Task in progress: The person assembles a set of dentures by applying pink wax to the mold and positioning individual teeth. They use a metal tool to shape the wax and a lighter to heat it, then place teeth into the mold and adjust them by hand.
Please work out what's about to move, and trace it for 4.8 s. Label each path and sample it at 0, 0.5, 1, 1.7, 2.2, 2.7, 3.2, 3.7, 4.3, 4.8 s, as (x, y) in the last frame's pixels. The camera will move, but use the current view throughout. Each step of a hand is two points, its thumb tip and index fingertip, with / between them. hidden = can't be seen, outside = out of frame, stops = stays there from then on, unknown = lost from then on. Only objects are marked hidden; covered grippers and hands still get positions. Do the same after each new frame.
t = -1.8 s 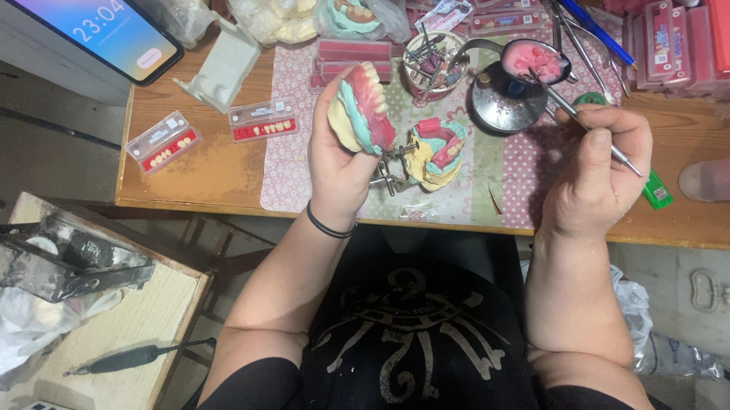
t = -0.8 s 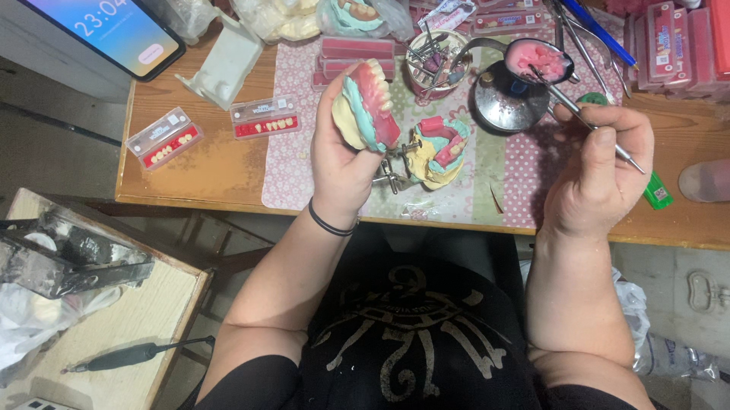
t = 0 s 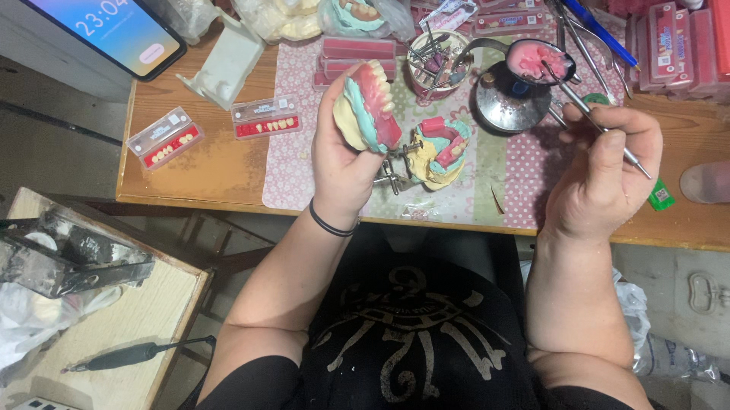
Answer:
right hand: (613, 130)/(603, 119) (606, 129)/(596, 119) (618, 127)/(607, 122) (625, 130)/(610, 120) (619, 125)/(594, 112) (614, 125)/(594, 112) (613, 124)/(592, 112) (628, 128)/(606, 118) (638, 128)/(614, 118) (625, 128)/(607, 120)

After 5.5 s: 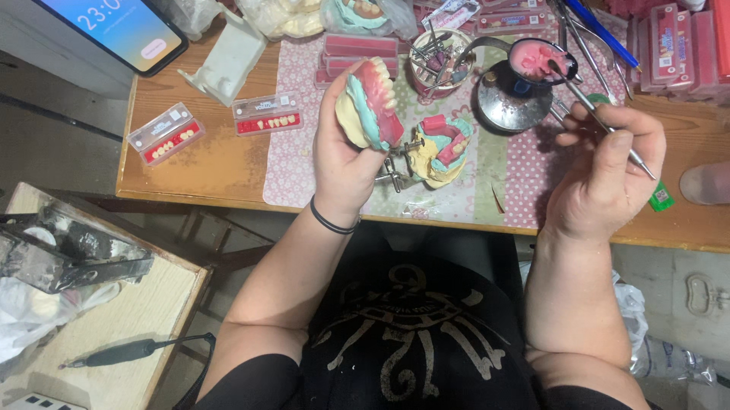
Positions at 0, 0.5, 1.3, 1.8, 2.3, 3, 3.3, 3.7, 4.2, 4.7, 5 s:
dental articulator with upper and lower denture casts: (390, 132) (390, 132) (389, 132) (375, 138) (365, 135) (365, 133) (365, 133) (368, 131) (369, 134) stops
metal wax carving tool: (602, 121) (608, 123) (600, 122) (513, 193) (491, 194) (488, 200) (489, 198) (609, 117) (608, 115) (506, 181) (498, 193)
left hand: (400, 131)/(357, 69) (398, 131)/(357, 69) (401, 133)/(355, 70) (391, 138)/(328, 80) (377, 137)/(313, 83) (378, 138)/(311, 86) (377, 135)/(309, 84) (380, 137)/(311, 84) (380, 135)/(316, 82) (384, 130)/(325, 77) (385, 132)/(324, 77)
right hand: (621, 131)/(609, 119) (633, 133)/(616, 120) (627, 133)/(608, 122) (525, 207)/(502, 192) (495, 209)/(480, 200) (490, 217)/(473, 205) (490, 212)/(475, 200) (639, 126)/(604, 114) (641, 114)/(607, 108) (528, 196)/(502, 181) (507, 208)/(485, 191)

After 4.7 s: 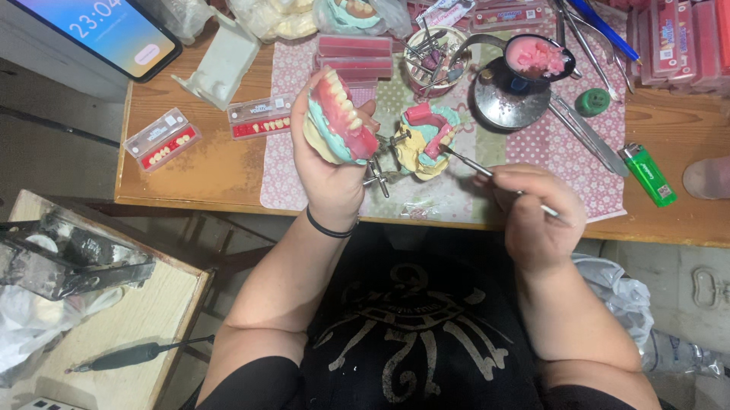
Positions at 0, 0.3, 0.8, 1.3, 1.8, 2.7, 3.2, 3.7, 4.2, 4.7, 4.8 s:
dental articulator with upper and lower denture casts: (368, 138) (369, 136) (365, 136) (366, 136) (369, 137) (370, 136) (367, 138) (283, 142) (148, 138) (137, 144) (146, 139)
metal wax carving tool: (503, 183) (495, 195) (493, 195) (490, 194) (486, 194) (528, 192) (628, 135) (586, 135) (577, 152) stops
left hand: (379, 134)/(318, 81) (380, 135)/(317, 81) (376, 142)/(307, 90) (377, 139)/(309, 87) (378, 133)/(315, 82) (379, 133)/(319, 80) (378, 135)/(320, 84) (295, 136)/(227, 84) (154, 117)/(67, 94) (145, 132)/(46, 110) (163, 128)/(54, 101)
right hand: (526, 197)/(500, 182) (505, 211)/(483, 192) (506, 213)/(485, 196) (501, 212)/(481, 197) (494, 213)/(475, 194) (538, 193)/(515, 185) (644, 140)/(617, 126) (586, 151)/(584, 143) (450, 169)/(452, 167) (294, 158)/(294, 151) (294, 155)/(298, 155)

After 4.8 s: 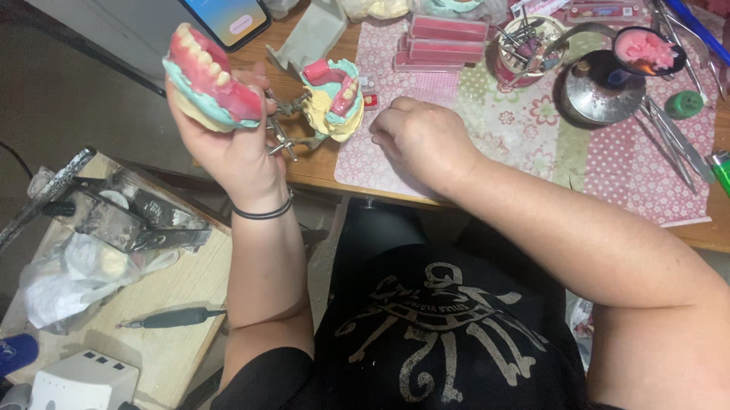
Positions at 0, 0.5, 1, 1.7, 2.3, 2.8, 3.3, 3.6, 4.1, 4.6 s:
dental articulator with upper and lower denture casts: (253, 102) (398, 114) (446, 118) (439, 122) stops
small artificial tooth: hidden hidden hidden (553, 137) (542, 137) (532, 137) (475, 159) stops
left hand: (271, 93)/(182, 58) (407, 114)/(362, 46) (465, 121)/(443, 45) (459, 122)/(446, 52) (459, 120)/(444, 52) (461, 125)/(444, 52) stops
right hand: (376, 134)/(379, 134) (521, 117)/(522, 118) (544, 139)/(541, 134) (556, 143)/(548, 128) (533, 143)/(532, 129) (527, 142)/(534, 132) (473, 160)/(475, 155) stops

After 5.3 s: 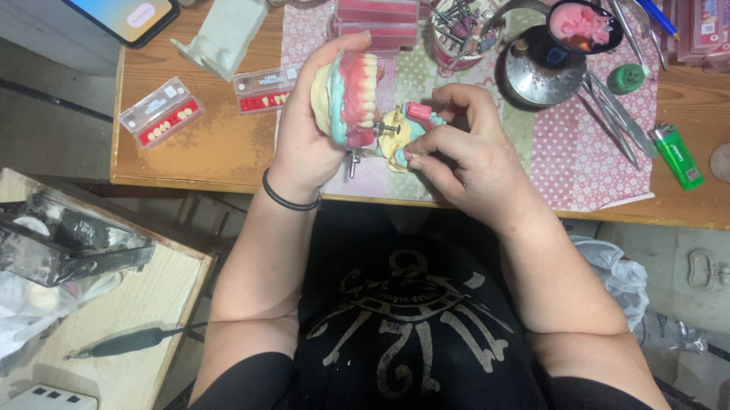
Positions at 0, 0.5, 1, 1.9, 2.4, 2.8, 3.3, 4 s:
dental articulator with upper and lower denture casts: (364, 121) (363, 121) (363, 123) (361, 124) (364, 119) (364, 121) (362, 119) (452, 160)
metal wax carving tool: (611, 132) (611, 132) (611, 132) (611, 132) (610, 134) (609, 135) (607, 136) (696, 129)
round metal alcohol burner: (544, 67) (544, 67) (544, 67) (544, 67) (549, 73) (546, 102) stops
small artificial tooth: (411, 155) (410, 155) (413, 155) (417, 154) (426, 154) (424, 159) (416, 162) (457, 223)
left hand: (386, 121)/(360, 42) (387, 123)/(359, 43) (386, 120)/(359, 43) (386, 142)/(357, 41) (394, 139)/(351, 37) (397, 135)/(321, 40) (373, 96)/(315, 54) (472, 121)/(460, 56)
right hand: (412, 157)/(414, 150) (410, 158)/(416, 152) (409, 160)/(413, 148) (460, 165)/(467, 137) (519, 120)/(598, 10) (526, 156)/(573, 71) (620, 148)/(638, 139) (666, 163)/(668, 127)

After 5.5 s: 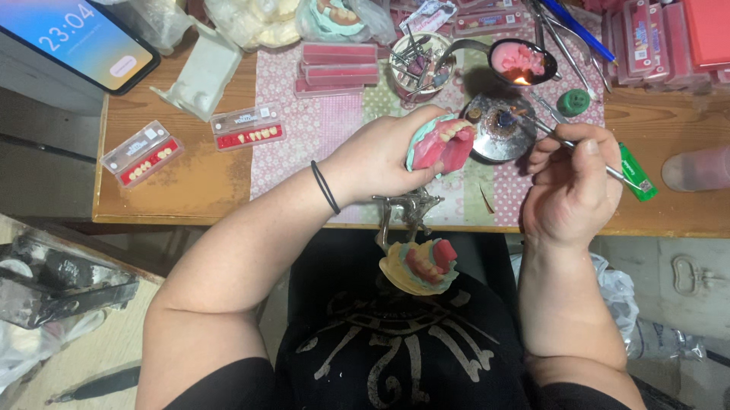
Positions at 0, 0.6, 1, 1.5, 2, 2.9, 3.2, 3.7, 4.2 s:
metal wax carving tool: (576, 148) (519, 201) (517, 201) (499, 201) (490, 200) (479, 204) (474, 195) (480, 190) (472, 196)
right hand: (587, 142)/(568, 135) (507, 196)/(493, 184) (502, 188)/(483, 181) (487, 188)/(466, 187) (476, 188)/(454, 187) (471, 201)/(449, 194) (469, 194)/(449, 187) (471, 184)/(453, 190) (464, 189)/(445, 193)

